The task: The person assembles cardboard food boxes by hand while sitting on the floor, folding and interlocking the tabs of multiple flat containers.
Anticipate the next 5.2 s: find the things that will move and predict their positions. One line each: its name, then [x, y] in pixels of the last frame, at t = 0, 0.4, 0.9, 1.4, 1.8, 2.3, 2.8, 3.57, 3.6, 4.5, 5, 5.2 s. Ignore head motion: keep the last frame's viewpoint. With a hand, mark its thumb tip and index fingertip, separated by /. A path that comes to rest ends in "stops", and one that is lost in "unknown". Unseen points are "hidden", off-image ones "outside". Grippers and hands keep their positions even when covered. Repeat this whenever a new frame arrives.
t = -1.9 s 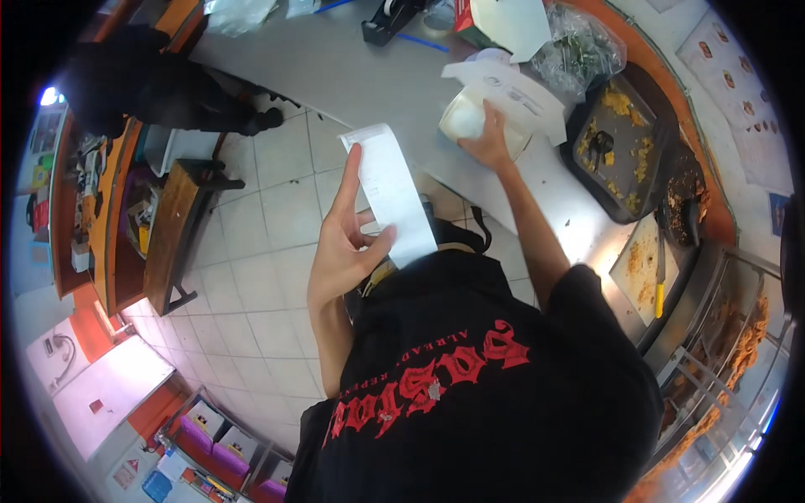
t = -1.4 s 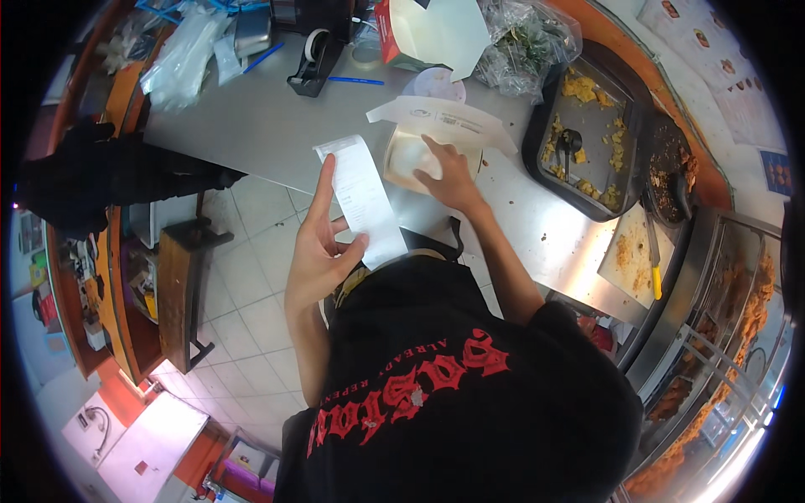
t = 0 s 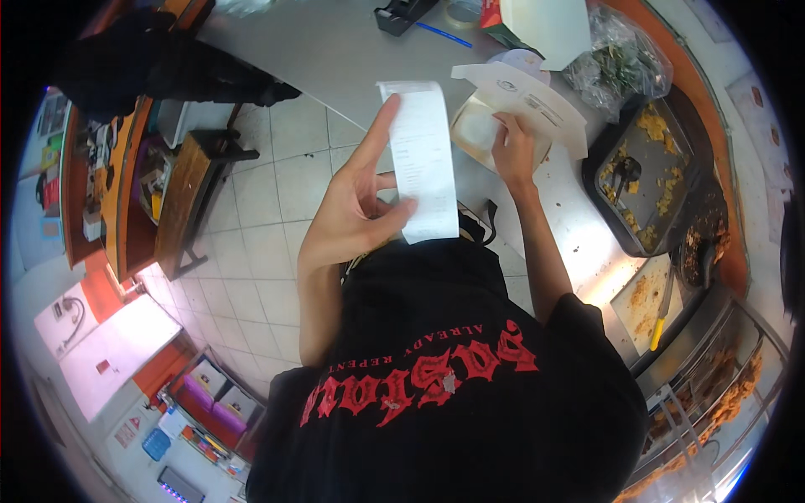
white paper receipt: [423, 160] [421, 164] [428, 163] [428, 166] [434, 165] [397, 149] [340, 81] [267, 48] [265, 48] [270, 48] [272, 42] [278, 41]
small packet of green chili: [562, 111] [515, 112] [508, 123] [505, 116] stops
left hand: [412, 202]/[394, 101] [410, 216]/[391, 101] [413, 216]/[402, 98] [412, 218]/[402, 99] [418, 215]/[408, 97] [390, 198]/[371, 102] [332, 108]/[329, 48] [257, 69]/[266, 34] [255, 69]/[264, 35] [261, 67]/[270, 36] [261, 63]/[273, 28] [264, 62]/[283, 23]
right hand: [506, 127]/[498, 115] [526, 115]/[523, 104] [506, 126]/[517, 101] [511, 127]/[521, 113] [514, 133]/[525, 113] [534, 148]/[545, 127] [468, 69]/[458, 63] outside outside outside outside outside

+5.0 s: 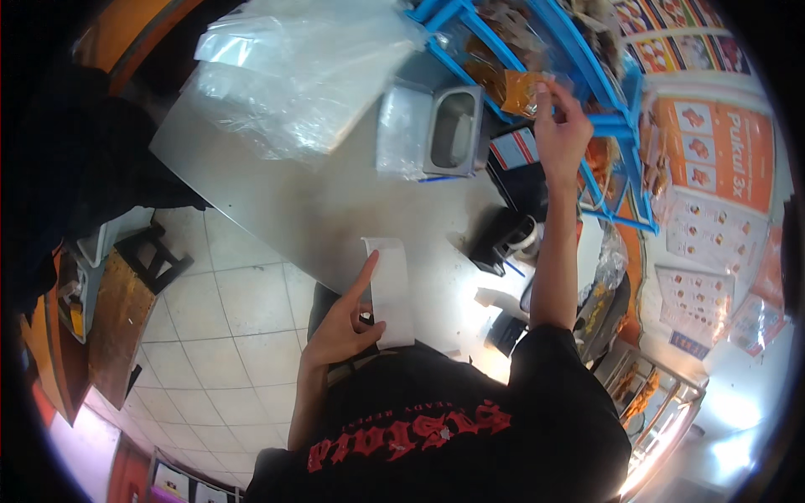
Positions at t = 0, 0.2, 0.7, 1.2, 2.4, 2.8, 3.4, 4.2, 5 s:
white paper receipt: [391, 292] [412, 304] [475, 355] [505, 413] [531, 436] [535, 438] [531, 448] [489, 493] [479, 502]
orange sauce sachet: [522, 93] [573, 162] [541, 380] [538, 326] stops
left hand: [383, 325]/[376, 253] [399, 335]/[402, 261] [461, 377]/[480, 319] [491, 426]/[512, 393] [513, 450]/[543, 422] [516, 452]/[550, 425] [514, 462]/[543, 435] [470, 499]/[502, 487] outside/[492, 497]
right hand: [544, 88]/[550, 79] [601, 165]/[588, 150] [550, 375]/[542, 369] [537, 321]/[537, 312] [541, 344]/[550, 339] [525, 346]/[532, 335] [519, 372]/[529, 365] [437, 400]/[434, 388] [465, 415]/[465, 403]

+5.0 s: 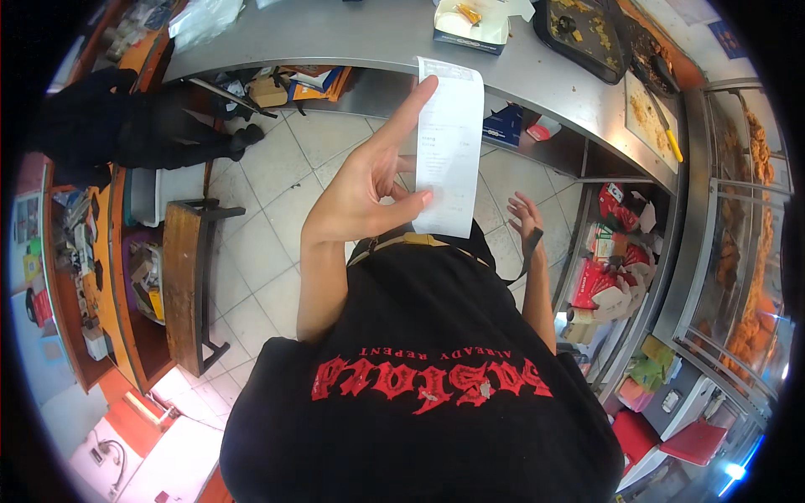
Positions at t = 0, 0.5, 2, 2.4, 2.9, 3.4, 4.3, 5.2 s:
white paper receipt: [449, 147] [439, 153] [419, 140] [411, 145] [410, 164] [439, 171] [573, 258] [649, 312]
left hand: [426, 193]/[430, 82] [420, 198]/[419, 82] [411, 184]/[398, 79] [404, 188]/[389, 87] [403, 202]/[386, 102] [426, 211]/[419, 106] [556, 280]/[577, 203] [626, 325]/[666, 268]
right hand: [522, 204]/[519, 193] [489, 243]/[486, 228] [510, 288]/[501, 273] [511, 295]/[501, 280] [514, 304]/[503, 289] [520, 305]/[510, 289] [549, 307]/[548, 294] [515, 356]/[513, 349]

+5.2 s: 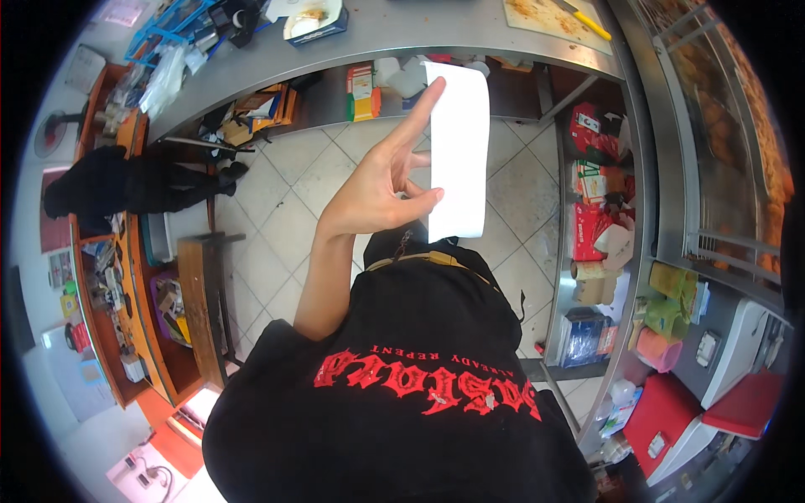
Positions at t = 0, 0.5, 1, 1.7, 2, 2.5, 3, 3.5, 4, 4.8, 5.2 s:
white paper receipt: [458, 151] [377, 98] [301, 84] [292, 72] [296, 64] [284, 66] stops
white and blue takeout box: [314, 20] [314, 20] [314, 20] [320, 18] [315, 28] [328, 32] stops
left hand: [440, 189]/[441, 82] [380, 133]/[360, 59] [303, 99]/[294, 69] [294, 87]/[291, 62] [305, 72]/[296, 57] [281, 93]/[266, 91] [349, 189]/[349, 188] [347, 222]/[352, 221] [254, 162]/[262, 151] [265, 233]/[275, 233] [269, 221]/[281, 223]
right hand: [504, 324]/[501, 317] [522, 198]/[516, 188] [372, 57]/[361, 50] [307, 39]/[305, 36] [305, 51]/[300, 50] [324, 37]/[315, 37] [484, 149]/[478, 149] [466, 180]/[459, 177] [479, 250]/[479, 245] [407, 228]/[406, 225] unknown

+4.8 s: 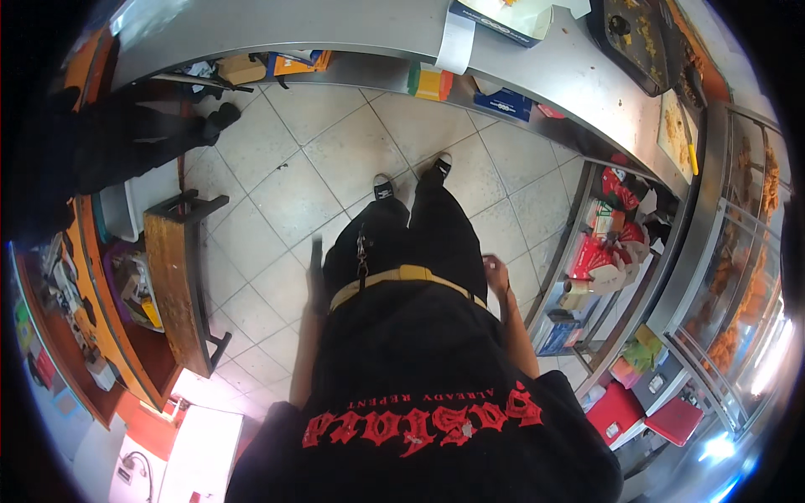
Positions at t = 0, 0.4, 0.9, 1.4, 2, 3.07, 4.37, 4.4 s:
left hand: [329, 255]/[331, 248] [340, 245]/[343, 238] [359, 236]/[354, 229] [359, 242]/[358, 244] [378, 234]/[363, 233] [365, 246]/[369, 232] [506, 218]/[496, 212] [513, 221]/[502, 217]

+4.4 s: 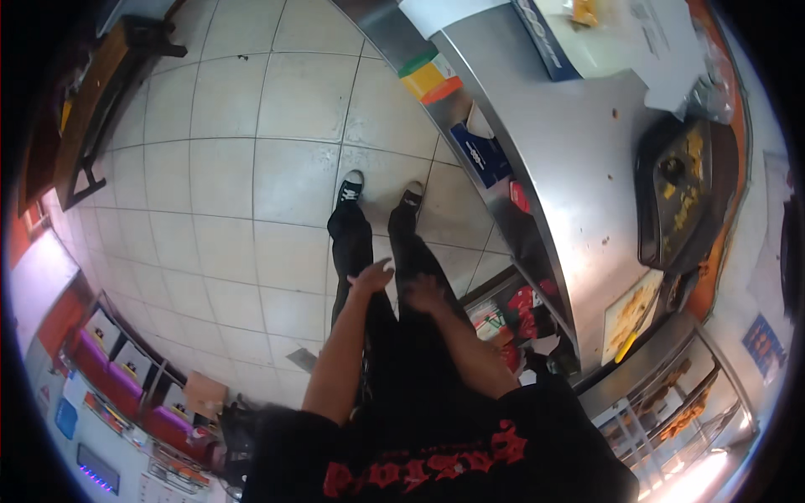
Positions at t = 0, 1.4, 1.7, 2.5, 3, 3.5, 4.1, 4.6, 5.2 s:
yellow and orange cardboard food box: hidden [494, 118] [493, 113] [417, 83] [381, 107] [384, 106] [387, 106] [386, 110] [380, 108]
left hand: [393, 269]/[388, 257] [368, 180]/[372, 173] [366, 172]/[376, 158] [386, 106]/[384, 89] [373, 108]/[364, 101] [378, 95]/[376, 95] [374, 107]/[375, 101] [373, 107]/[375, 97] [370, 108]/[365, 101]
right hand: [412, 296]/[409, 285] [426, 105]/[432, 85] [474, 96]/[486, 92] [424, 112]/[425, 100] [396, 106]/[393, 91] [399, 97]/[397, 89] [409, 91]/[408, 83] [408, 100]/[401, 90] [397, 108]/[394, 107]

